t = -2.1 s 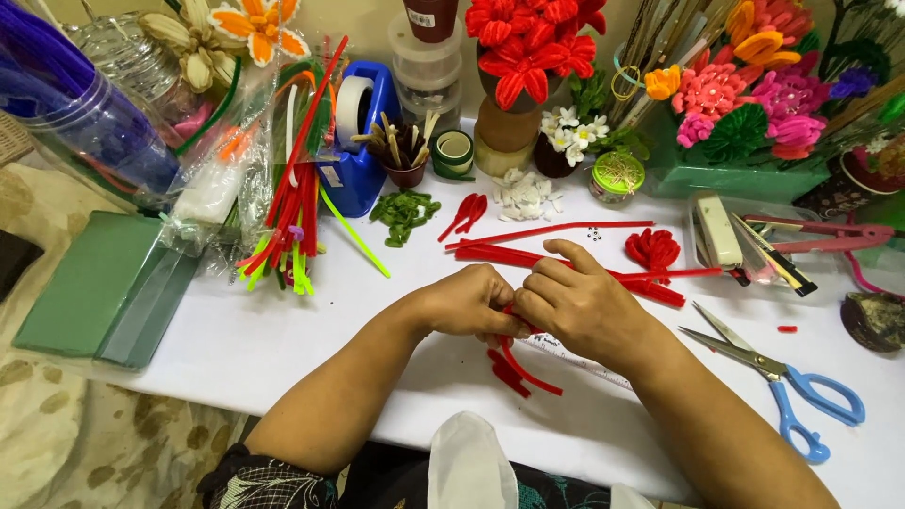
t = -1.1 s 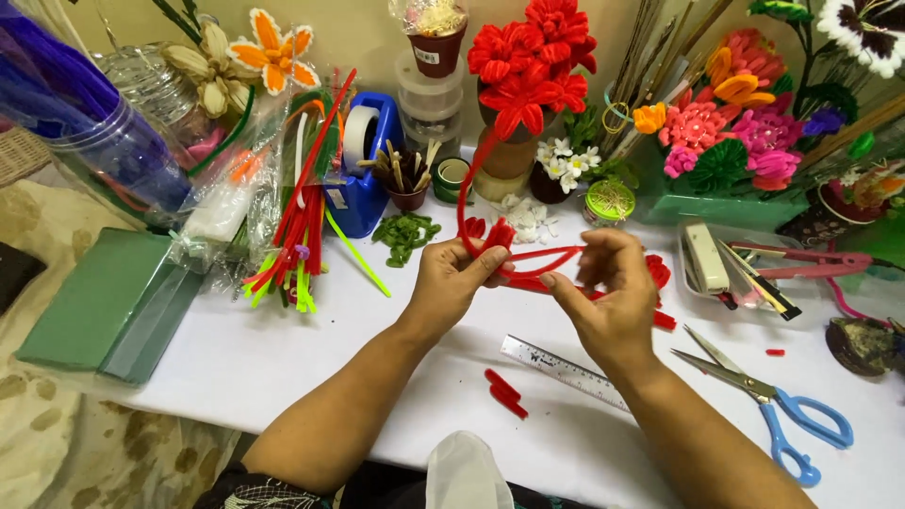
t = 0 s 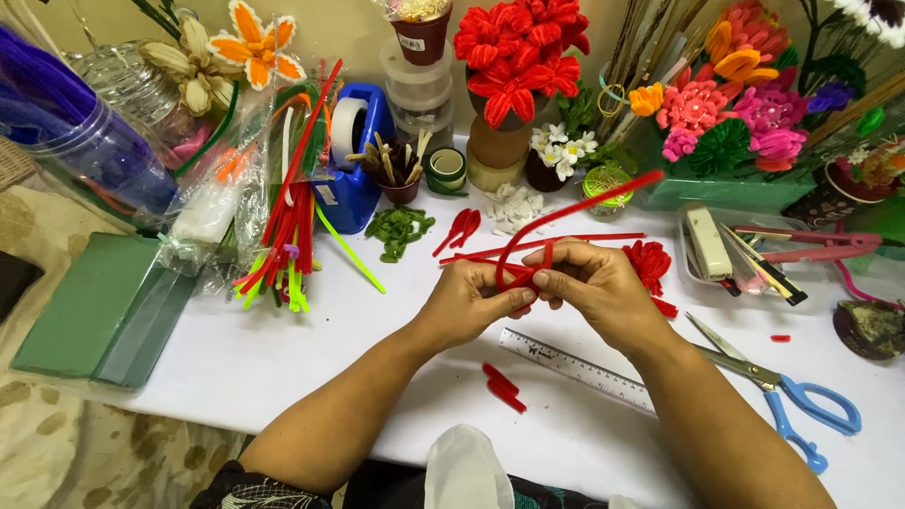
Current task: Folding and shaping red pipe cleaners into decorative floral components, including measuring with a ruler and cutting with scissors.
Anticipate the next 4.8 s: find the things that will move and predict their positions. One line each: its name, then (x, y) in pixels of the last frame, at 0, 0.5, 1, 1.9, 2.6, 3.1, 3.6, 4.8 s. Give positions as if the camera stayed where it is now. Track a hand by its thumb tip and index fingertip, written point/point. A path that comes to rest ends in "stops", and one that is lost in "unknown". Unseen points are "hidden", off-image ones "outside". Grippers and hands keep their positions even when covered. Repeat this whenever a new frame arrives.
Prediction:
red pipe cleaner petal: (522, 279) (512, 283) (508, 263) (500, 258) (502, 258) (501, 258) (505, 253) (508, 252)
left hand: (539, 296)/(537, 296) (521, 302)/(517, 301) (520, 266)/(531, 284) (510, 261)/(521, 266) (506, 263)/(516, 266) (507, 260)/(517, 259) (507, 257)/(526, 272) (523, 268)/(523, 254)
right hand: (533, 275)/(525, 259) (525, 287)/(521, 274) (522, 280)/(523, 276) (537, 265)/(541, 253) (521, 270)/(526, 264) (511, 274)/(518, 265) (514, 269)/(520, 261) (523, 266)/(525, 261)

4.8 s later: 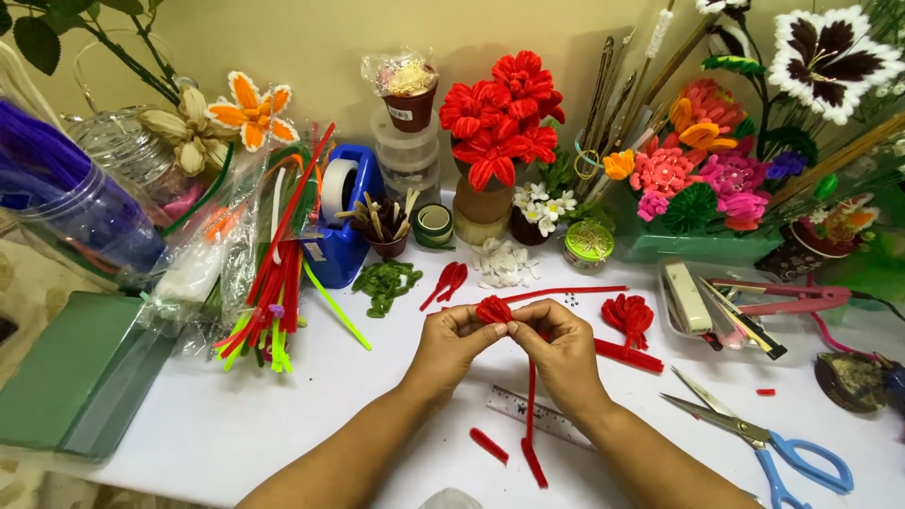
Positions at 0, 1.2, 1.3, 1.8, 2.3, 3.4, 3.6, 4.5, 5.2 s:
red pipe cleaner petal: (493, 311) (481, 318) (478, 315) (478, 316) (482, 314) (493, 350) stops
left hand: (509, 328)/(509, 313) (509, 316)/(503, 311) (501, 314)/(497, 311) (498, 314)/(495, 313) (499, 319)/(495, 302) (503, 344)/(512, 355) stops
right hand: (509, 325)/(511, 320) (505, 329)/(497, 317) (500, 334)/(494, 315) (499, 334)/(498, 315) (503, 330)/(501, 322) (512, 342)/(505, 332) (514, 342)/(506, 332) (506, 341)/(506, 342) (507, 334)/(511, 339)

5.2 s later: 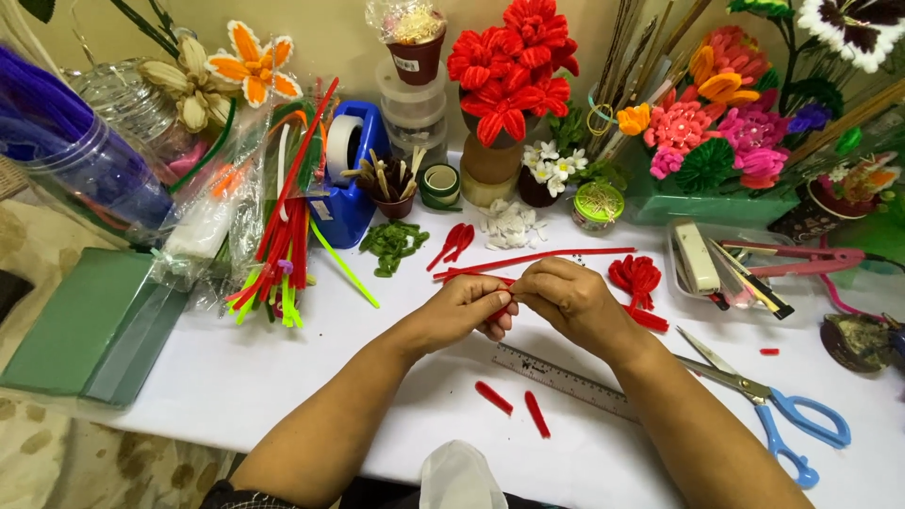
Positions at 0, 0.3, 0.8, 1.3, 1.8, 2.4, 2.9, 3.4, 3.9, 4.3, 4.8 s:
red pipe cleaner petal: (499, 308) (508, 288) (508, 291) (501, 284) (501, 283) (501, 281) (529, 331) (516, 283) (503, 300) (508, 297) (515, 292)
left hand: (510, 294)/(517, 310) (499, 286)/(505, 303) (504, 295)/(506, 313) (494, 281)/(499, 300) (517, 315)/(519, 327) (501, 271)/(506, 289) (528, 329)/(538, 340) (512, 279)/(526, 295) (500, 295)/(501, 306) (501, 347)/(492, 356) (517, 299)/(506, 244)
right hand: (516, 292)/(519, 297) (529, 287)/(525, 273) (554, 261)/(550, 275) (531, 275)/(537, 276) (524, 304)/(540, 319) (510, 289)/(512, 291) (532, 313)/(538, 320) (525, 279)/(521, 287) (510, 301)/(514, 309) (504, 342)/(513, 341) (530, 315)/(531, 318)

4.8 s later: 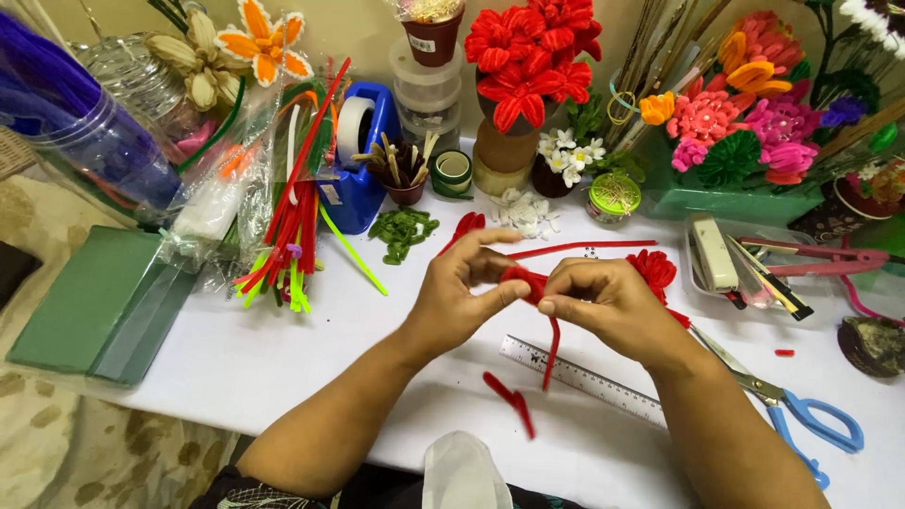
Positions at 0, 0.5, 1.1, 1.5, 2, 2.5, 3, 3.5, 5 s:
red pipe cleaner petal: (526, 284) (512, 266) (510, 268) (516, 251) (548, 275) (549, 283) (556, 276) (533, 240) (585, 316)
blue-handled scissors: (768, 392) (768, 392) (768, 392) (768, 392) (768, 392) (768, 392) (768, 392) (766, 391) (578, 373)
left hand: (528, 291)/(518, 234) (525, 275)/(530, 281) (524, 278)/(530, 283) (522, 273)/(533, 277) (538, 296)/(536, 301) (539, 298)/(539, 309) (537, 295)/(537, 298) (512, 276)/(519, 271) (540, 334)/(546, 330)
right hand: (540, 308)/(541, 311) (516, 289)/(516, 293) (516, 290)/(519, 294) (519, 285)/(510, 293) (530, 282)/(535, 277) (531, 275)/(535, 269) (569, 267)/(578, 229) (782, 452)/(802, 397) (589, 448)/(616, 452)

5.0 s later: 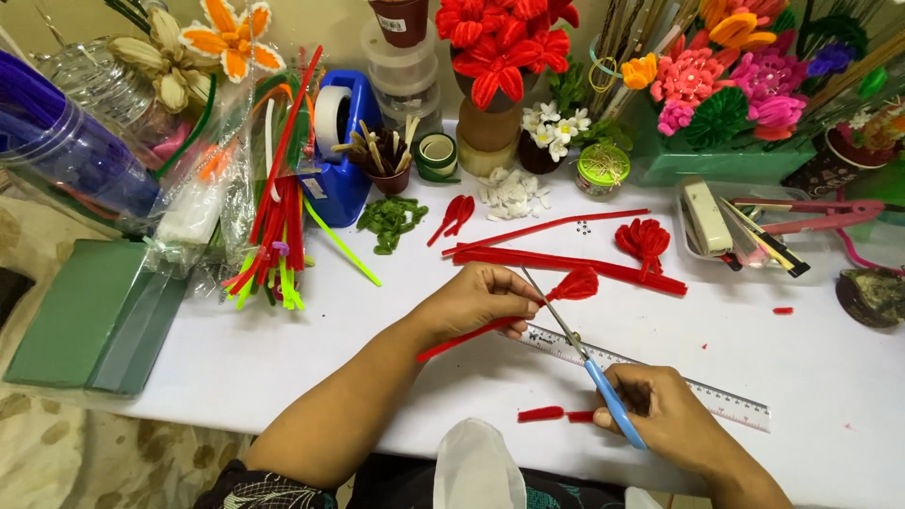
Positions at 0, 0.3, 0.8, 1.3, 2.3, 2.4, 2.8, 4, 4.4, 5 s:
red pipe cleaner petal: (577, 284) (581, 291) (585, 292) (595, 306) stops
short folded red pipe cleaner: (540, 414) (540, 414) (540, 414) (540, 414) (534, 372) (511, 322) (505, 301) (487, 307) stops
short folded red pipe cleaner: (583, 417) (583, 417) (583, 417) (583, 417) (583, 417) (578, 417) (547, 312) (527, 316) stops
blue-handled scissors: (577, 344) (575, 344) (585, 338) (661, 336) (726, 353) stops
medium-length red pipe cleaner: hidden hidden hidden (449, 319) (495, 287) (495, 287) (495, 287) (520, 269) (530, 255) (523, 269)
left hand: (535, 308)/(541, 304) (541, 317)/(546, 313) (552, 312)/(554, 310) (497, 283)/(517, 272) (529, 377)/(519, 375) (509, 330)/(497, 328) (490, 307)/(497, 294) (497, 272)/(497, 271) (484, 264)/(489, 261) (463, 254)/(460, 247)
right hand: (592, 417)/(619, 419) (590, 415)/(616, 421) (601, 399)/(627, 419) (674, 399)/(696, 382) (617, 428)/(600, 399) (579, 419)/(583, 416) (557, 321)/(547, 312) (536, 282)/(537, 281) (554, 273)/(550, 269) (557, 292)/(550, 283)

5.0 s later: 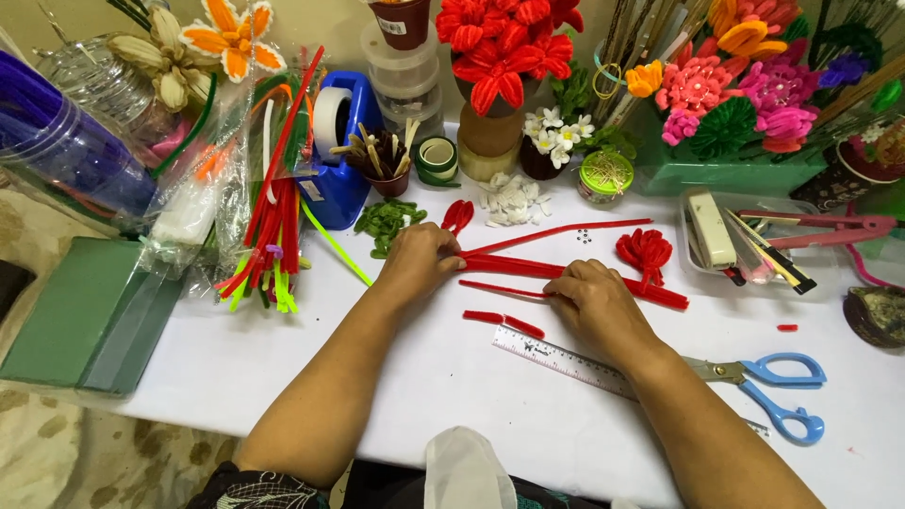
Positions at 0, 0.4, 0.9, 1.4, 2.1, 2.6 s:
long red pipe cleaner: (552, 230) (546, 217) (623, 300) (666, 337) (661, 348) (810, 361)
left hand: (460, 262)/(457, 255) (450, 239)/(448, 240) (524, 303)/(521, 305) (514, 298)/(516, 295) (523, 302)/(509, 298) (506, 284)/(501, 278)
right hand: (553, 303)/(547, 293) (566, 283)/(563, 273) (535, 296)/(525, 285) (546, 296)/(543, 297) (546, 304)/(548, 310) (677, 262)/(677, 251)

